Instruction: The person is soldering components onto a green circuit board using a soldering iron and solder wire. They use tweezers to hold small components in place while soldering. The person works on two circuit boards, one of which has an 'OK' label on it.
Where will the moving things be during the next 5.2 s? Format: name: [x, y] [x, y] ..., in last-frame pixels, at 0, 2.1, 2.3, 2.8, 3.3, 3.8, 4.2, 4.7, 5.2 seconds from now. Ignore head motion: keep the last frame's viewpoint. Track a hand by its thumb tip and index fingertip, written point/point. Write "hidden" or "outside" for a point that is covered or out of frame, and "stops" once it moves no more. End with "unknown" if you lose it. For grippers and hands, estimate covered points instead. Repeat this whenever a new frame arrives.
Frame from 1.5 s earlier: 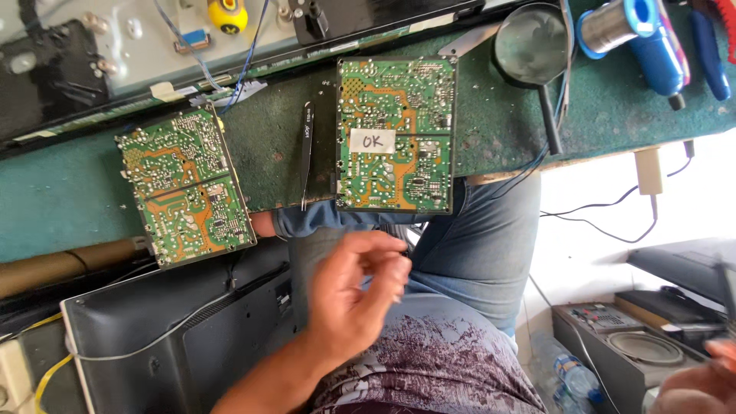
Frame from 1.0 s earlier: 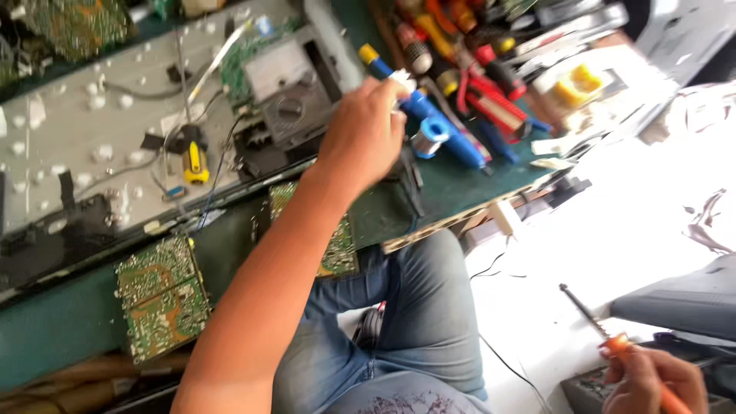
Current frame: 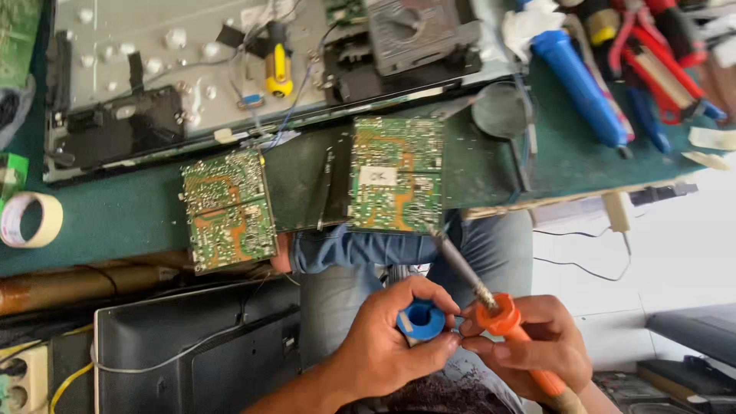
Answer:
orange-handled soldering iron: [499, 316] [583, 259] [605, 263] [540, 275] [520, 273] [499, 262] [486, 256] stops
blue spool of solder wire: [421, 322] [329, 254] [336, 246] [354, 253] [358, 242] [363, 245] stops
left hand: [456, 337]/[452, 311] [360, 241]/[346, 213] [363, 236]/[348, 208] [378, 243]/[364, 216] [367, 227]/[360, 204] [380, 229]/[363, 209] stops
right hand: [500, 353]/[477, 325] [622, 282]/[604, 268] [642, 289]/[628, 262] [561, 290]/[564, 274] [535, 293]/[539, 276] [516, 282]/[513, 260] [502, 270]/[497, 253] stops

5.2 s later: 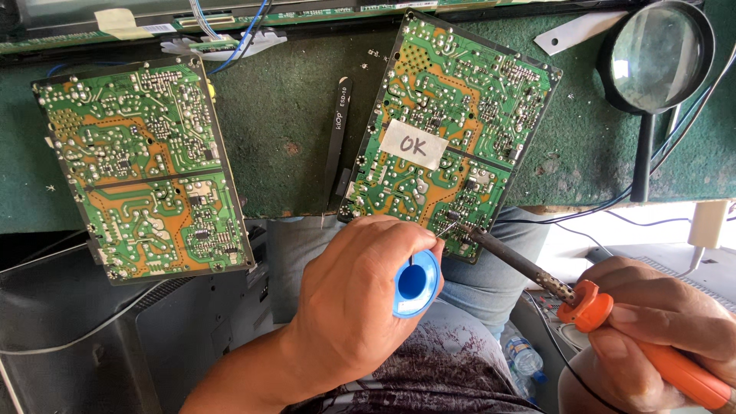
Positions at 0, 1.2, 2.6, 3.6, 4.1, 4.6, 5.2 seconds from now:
orange-handled soldering iron: [587, 307] [663, 342] [586, 322] [585, 321] [583, 321] [589, 322] [581, 318]
left hand: [437, 258]/[424, 235] [429, 260]/[421, 237] [421, 252]/[426, 237] [417, 252]/[424, 237] stops
right hand: [604, 334]/[611, 315] [665, 357]/[650, 338] [598, 345]/[607, 323] [600, 345]/[606, 323] [598, 344]/[604, 322] [602, 350]/[600, 322] [596, 346]/[605, 322]

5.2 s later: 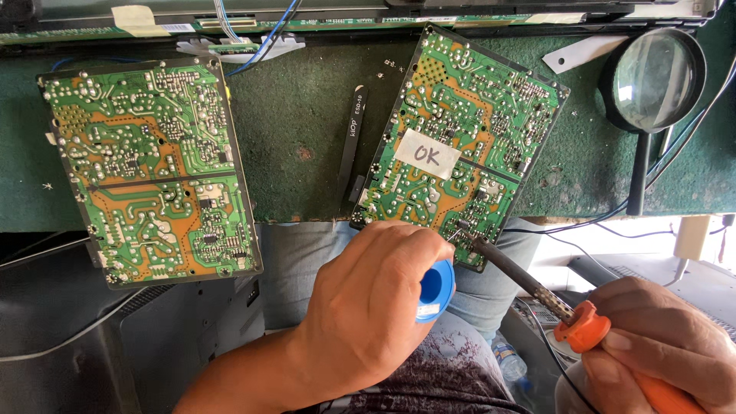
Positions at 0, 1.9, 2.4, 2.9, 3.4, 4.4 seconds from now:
orange-handled soldering iron: [583, 327] [672, 312] [653, 338] [704, 359] [698, 340] outside
blue spool of solder wire: [434, 289] [408, 291] [389, 352] [532, 326] [567, 300] [554, 385]
left hand: [429, 260]/[441, 247] [441, 273]/[423, 271] [406, 311]/[439, 296] [517, 328]/[572, 234] [560, 318]/[613, 211] [598, 410]/[567, 300]
right hand: [597, 353]/[607, 330] [684, 311]/[678, 313] [694, 364]/[690, 362] [731, 380]/[732, 389] [685, 368]/[726, 358] outside

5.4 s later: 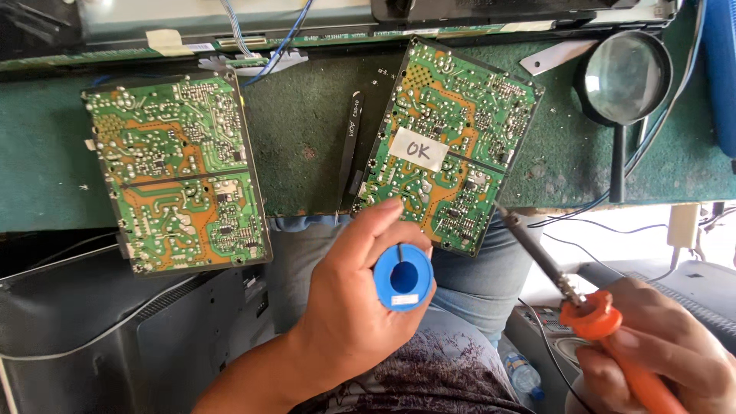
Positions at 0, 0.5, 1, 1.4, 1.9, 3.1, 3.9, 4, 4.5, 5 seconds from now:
orange-handled soldering iron: [592, 315] [575, 314] [568, 310] [564, 306] [562, 303] [565, 307] [567, 306] [567, 306] [669, 324] [601, 322]
blue spool of solder wire: [404, 277] [413, 269] [416, 262] [415, 263] [413, 262] [411, 266] stops
left hand: [431, 273]/[398, 208] [432, 260]/[416, 198] [432, 248]/[415, 199] [432, 251]/[418, 202] [433, 247]/[414, 201] [429, 252]/[418, 210] [431, 253]/[419, 211] [431, 255]/[422, 212] [443, 270]/[434, 237] [435, 273]/[422, 221]
right hand: [594, 355]/[619, 335] [585, 336]/[598, 325] [579, 334]/[593, 318] [574, 327]/[588, 317] [571, 327]/[587, 311] [574, 328]/[586, 314] [580, 328]/[592, 313] [581, 329]/[592, 315] [710, 363]/outside [635, 349]/[615, 327]

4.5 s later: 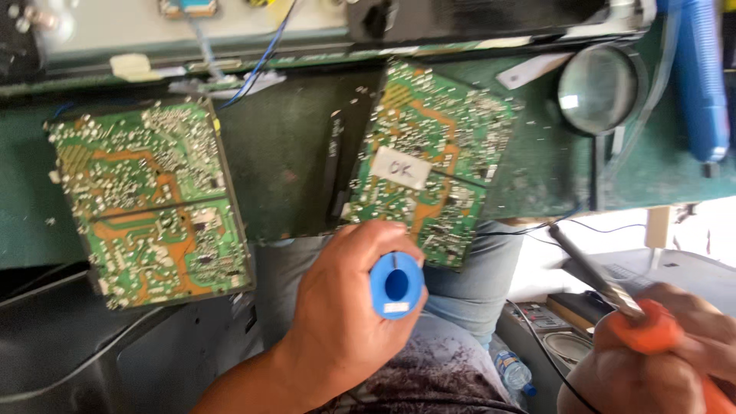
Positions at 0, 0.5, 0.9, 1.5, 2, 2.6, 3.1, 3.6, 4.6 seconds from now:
orange-handled soldering iron: [646, 327] [582, 329] [552, 311] [549, 309] stops
left hand: [428, 286]/[417, 253] [420, 288]/[405, 238] [414, 280]/[388, 235] [412, 280]/[391, 236] [410, 280]/[393, 239] [410, 278]/[392, 237] [410, 285]/[403, 252] [410, 283]/[398, 243] [408, 282]/[395, 240]
right hand: [685, 364]/[713, 351] [615, 355]/[596, 332] [571, 329]/[581, 323] [570, 327]/[580, 317] [571, 323]/[580, 316] [574, 323]/[582, 315] stops

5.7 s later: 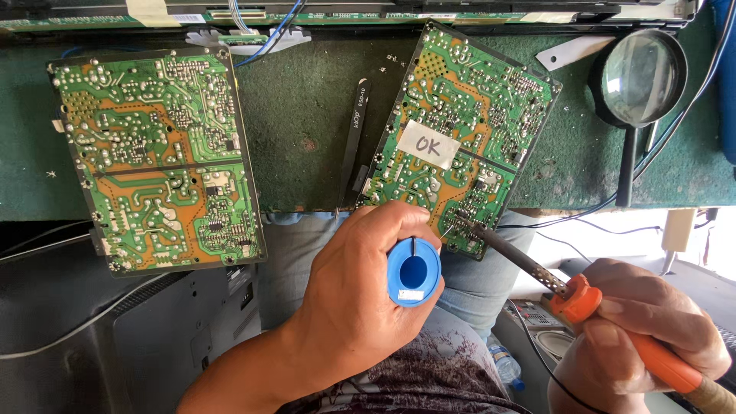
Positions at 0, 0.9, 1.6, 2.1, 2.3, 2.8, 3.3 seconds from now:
orange-handled soldering iron: [576, 299] [580, 298] [582, 301] [585, 299] [584, 298] [593, 301] [583, 297]
right hand: [602, 321]/[614, 310] [607, 321]/[618, 315] [610, 321]/[621, 320] [612, 321]/[625, 316] [611, 318]/[623, 314] [624, 322]/[634, 319] [611, 319]/[627, 312]

